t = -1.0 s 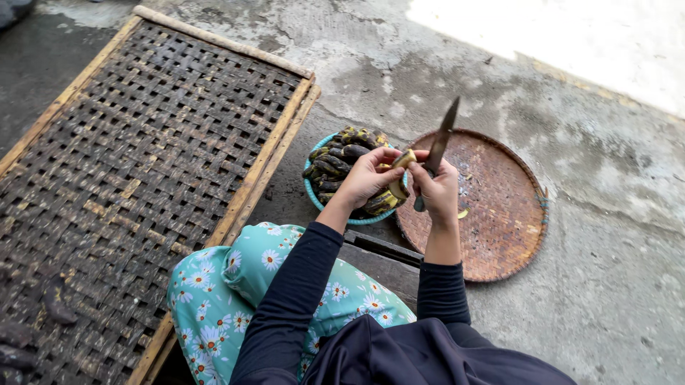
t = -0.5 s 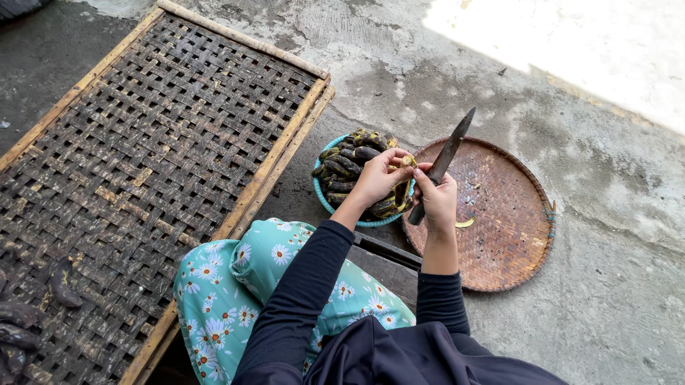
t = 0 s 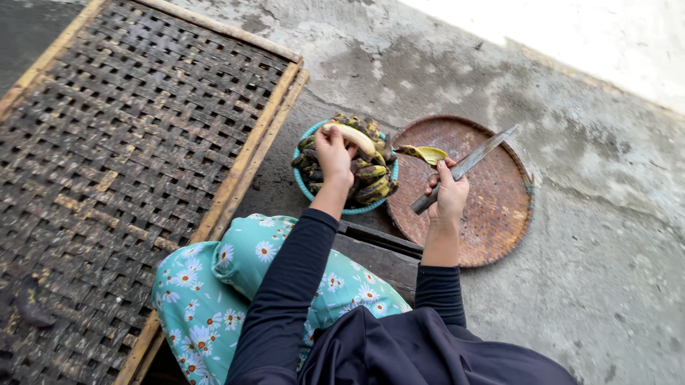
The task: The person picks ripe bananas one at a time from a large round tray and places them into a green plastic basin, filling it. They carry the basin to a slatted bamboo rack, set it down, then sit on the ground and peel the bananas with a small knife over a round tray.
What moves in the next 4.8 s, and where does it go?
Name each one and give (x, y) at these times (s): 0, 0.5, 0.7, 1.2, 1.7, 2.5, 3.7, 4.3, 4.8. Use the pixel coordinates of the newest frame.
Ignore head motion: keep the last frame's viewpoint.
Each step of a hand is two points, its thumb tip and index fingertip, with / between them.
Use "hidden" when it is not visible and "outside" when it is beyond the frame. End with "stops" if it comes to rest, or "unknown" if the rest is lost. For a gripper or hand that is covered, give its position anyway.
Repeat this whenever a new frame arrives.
small kitchen knife: (466, 166) (421, 156) (444, 156) (493, 168) (431, 149) (451, 148) (334, 164) stops
small ripe banana: (353, 136) (379, 145) (389, 148) (401, 151) (377, 140) (356, 128) (318, 130) (314, 129) (318, 134)
wide piece of banana peel: (424, 154) (424, 169) (424, 174) (424, 188) stops
thin strip of banana peel: hidden hidden (410, 156) (452, 156) (443, 179) (428, 213) stops
left hand: (335, 126)/(336, 121) (388, 153)/(381, 141) (398, 164)/(396, 149) (393, 153)/(387, 140) (375, 134)/(365, 105) (353, 122)/(339, 98) (301, 112)/(309, 102) (298, 110)/(306, 102) (304, 112)/(315, 105)
right hand: (441, 161)/(444, 160) (398, 167)/(398, 160) (422, 164)/(422, 160) (476, 166)/(477, 166) (406, 158)/(415, 147) (425, 154)/(425, 151) (346, 179)/(343, 148) (341, 179)/(337, 150) (341, 175)/(336, 145)

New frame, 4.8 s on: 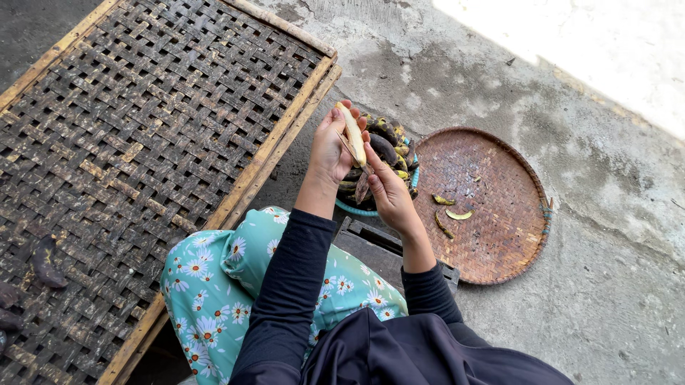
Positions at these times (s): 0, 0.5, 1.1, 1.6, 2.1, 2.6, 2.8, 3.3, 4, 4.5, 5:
small kitchen knife: (360, 163) (362, 156) (354, 135) (218, 76) (186, 120) (187, 118) (190, 107) (415, 127) (397, 170) (460, 134) (461, 181)
small ripe banana: (353, 133) (363, 143) (346, 125) (138, 178) (129, 231) (121, 273) stops
dark-skinned banana: (44, 264) (44, 264) (44, 264) (44, 264) (44, 264) (53, 241) (91, 164) (364, 75) (393, 169) (416, 185) (408, 189)
left hand: (337, 109)/(348, 103) (351, 120)/(364, 116) (338, 104)/(350, 91) (162, 157)/(148, 146) (128, 247)/(104, 246) (72, 244)/(53, 252) (100, 171)/(105, 168) (385, 78)/(389, 76) (394, 150)/(401, 156) (410, 183)/(423, 193) (410, 171)/(420, 178)
right hand: (368, 176)/(367, 145) (372, 162)/(371, 135) (358, 141)/(360, 108) (231, 96)/(219, 43) (200, 136)/(180, 94) (199, 138)/(192, 93) (200, 130)/(200, 83) (409, 144)/(435, 107) (399, 182)/(414, 158) (460, 143)/(455, 139) (448, 187)/(457, 178)

